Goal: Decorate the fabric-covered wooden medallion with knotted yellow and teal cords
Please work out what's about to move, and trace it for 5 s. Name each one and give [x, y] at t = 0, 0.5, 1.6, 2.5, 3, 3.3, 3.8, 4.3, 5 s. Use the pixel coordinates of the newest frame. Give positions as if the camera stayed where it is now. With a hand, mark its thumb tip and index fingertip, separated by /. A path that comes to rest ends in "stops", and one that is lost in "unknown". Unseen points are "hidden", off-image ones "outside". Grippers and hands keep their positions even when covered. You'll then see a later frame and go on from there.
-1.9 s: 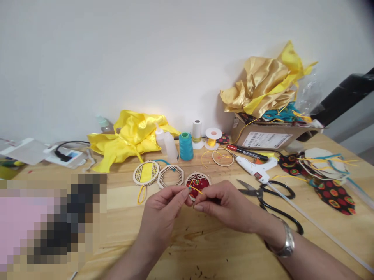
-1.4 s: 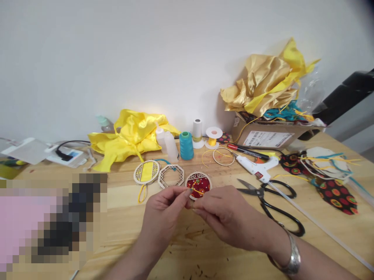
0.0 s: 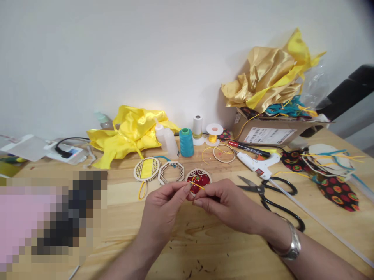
yellow cord with teal wrapping: [193, 184] [193, 184] [200, 190] [191, 182] [210, 206] [198, 188] [192, 184] [192, 185] [209, 208]
left hand: [189, 186]/[191, 187] [189, 184]/[191, 185] [197, 195]/[198, 203] [189, 185]/[191, 188] [205, 208]/[208, 219] [193, 193]/[197, 201] [188, 187]/[192, 188] [187, 187]/[192, 188] [203, 209]/[212, 216]
right hand: [197, 201]/[205, 216] [196, 205]/[210, 216] [198, 184]/[201, 194] [200, 200]/[196, 199] [202, 191]/[200, 195] [199, 193]/[196, 201] [196, 204]/[199, 214] [197, 207]/[202, 218] [206, 193]/[203, 198]

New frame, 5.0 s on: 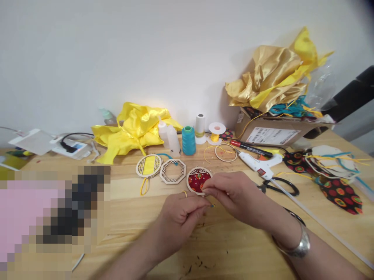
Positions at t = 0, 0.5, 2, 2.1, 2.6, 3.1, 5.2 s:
yellow cord with teal wrapping: [210, 205] [196, 182] [194, 182] [195, 182] [194, 182] [193, 180] [196, 181]
left hand: [204, 206]/[212, 213] [191, 187]/[196, 190] [191, 185]/[193, 187] [191, 184]/[194, 186] [191, 184]/[194, 187] [190, 182]/[191, 191] [192, 184]/[194, 189]
right hand: [207, 190]/[205, 195] [198, 194]/[197, 201] [203, 203]/[198, 202] [204, 203]/[199, 202] [202, 209]/[198, 213] [201, 232]/[198, 238] unknown

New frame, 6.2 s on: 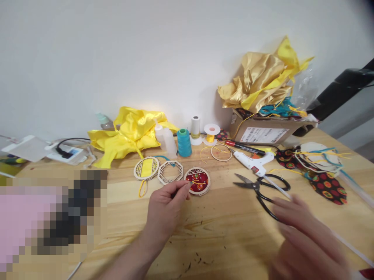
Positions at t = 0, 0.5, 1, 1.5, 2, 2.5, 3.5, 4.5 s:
yellow cord with teal wrapping: [193, 183] [188, 179] [189, 179] [191, 183] [195, 184] [194, 181] [184, 177] [190, 180]
black scissors: [262, 191] [262, 191] [242, 180] stops
left hand: [190, 185]/[192, 189] [185, 181]/[187, 188] [184, 182]/[188, 189] [189, 184]/[192, 185] [194, 189]/[196, 197] [191, 184]/[192, 193] [183, 178]/[185, 182] [189, 184]/[190, 183]
right hand: [256, 248]/[254, 230] [280, 206]/[262, 187] [251, 190]/[242, 194] [190, 183]/[188, 189] [198, 181]/[197, 189] [201, 170]/[191, 167] [195, 193]/[188, 194] [198, 202]/[189, 194]

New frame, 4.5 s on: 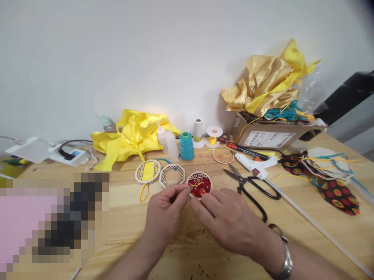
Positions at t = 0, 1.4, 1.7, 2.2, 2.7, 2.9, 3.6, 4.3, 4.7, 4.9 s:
yellow cord with teal wrapping: [193, 186] [194, 187] [192, 184] [197, 189] [201, 192] [197, 186] [197, 190] [197, 186] [193, 183] [196, 187]
left hand: [191, 190]/[193, 189] [190, 189]/[192, 191] [189, 188]/[192, 189] [195, 191]/[199, 194] [198, 196]/[200, 207] [190, 188]/[193, 192] [193, 191]/[196, 194] [192, 188]/[195, 192] [190, 187]/[191, 187] [193, 190]/[194, 189]
right hand: [201, 209]/[192, 201] [198, 207]/[208, 224] [196, 202]/[200, 219] [206, 203]/[198, 203] [200, 192]/[198, 198] [197, 195]/[196, 204] [202, 208]/[198, 210] [197, 194]/[195, 202] [197, 198]/[196, 206] [201, 207]/[200, 210]

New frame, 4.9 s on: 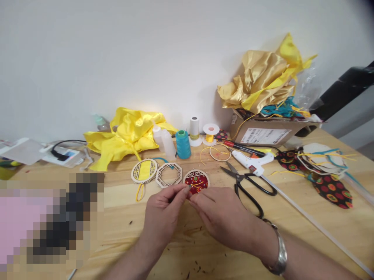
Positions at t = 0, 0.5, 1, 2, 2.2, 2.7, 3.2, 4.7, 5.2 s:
yellow cord with teal wrapping: [192, 186] [206, 203] [190, 184] [192, 186] [195, 189] [191, 185] [192, 186] [191, 184] [189, 183]
left hand: [190, 189]/[191, 188] [202, 203]/[206, 215] [187, 185]/[188, 184] [188, 187]/[189, 187] [194, 192]/[193, 202] [189, 189]/[191, 188] [189, 195]/[196, 191] [190, 186]/[191, 190] [188, 186]/[190, 189]
right hand: [198, 205]/[196, 208] [204, 191]/[202, 199] [190, 193]/[197, 205] [192, 190]/[188, 193] [195, 187]/[195, 194] [191, 189]/[186, 186] [191, 187]/[191, 192] [190, 191]/[187, 195] [198, 204]/[190, 200]

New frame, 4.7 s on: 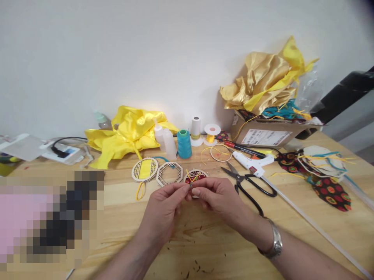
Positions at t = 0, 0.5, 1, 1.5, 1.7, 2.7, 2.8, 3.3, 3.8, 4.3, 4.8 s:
yellow cord with teal wrapping: [192, 184] [190, 182] [206, 205] [187, 181] [188, 181] [191, 186] [194, 188] [202, 196] [190, 183] [190, 185] hidden
left hand: [191, 185]/[192, 189] [189, 185]/[191, 188] [201, 206]/[206, 215] [185, 184]/[187, 189] [186, 184]/[188, 189] [189, 187]/[191, 191] [191, 189]/[194, 193] [199, 198]/[201, 208] [188, 185]/[191, 189] [188, 187]/[190, 189] [198, 200]/[205, 207]
right hand: [191, 190]/[187, 194] [198, 203]/[190, 199] [203, 186]/[200, 192] [193, 195]/[191, 204] [196, 199]/[193, 207] [202, 205]/[192, 203] [201, 204]/[195, 205] [200, 186]/[199, 194] [195, 197]/[197, 209] [199, 205]/[201, 216] [207, 193]/[204, 199]

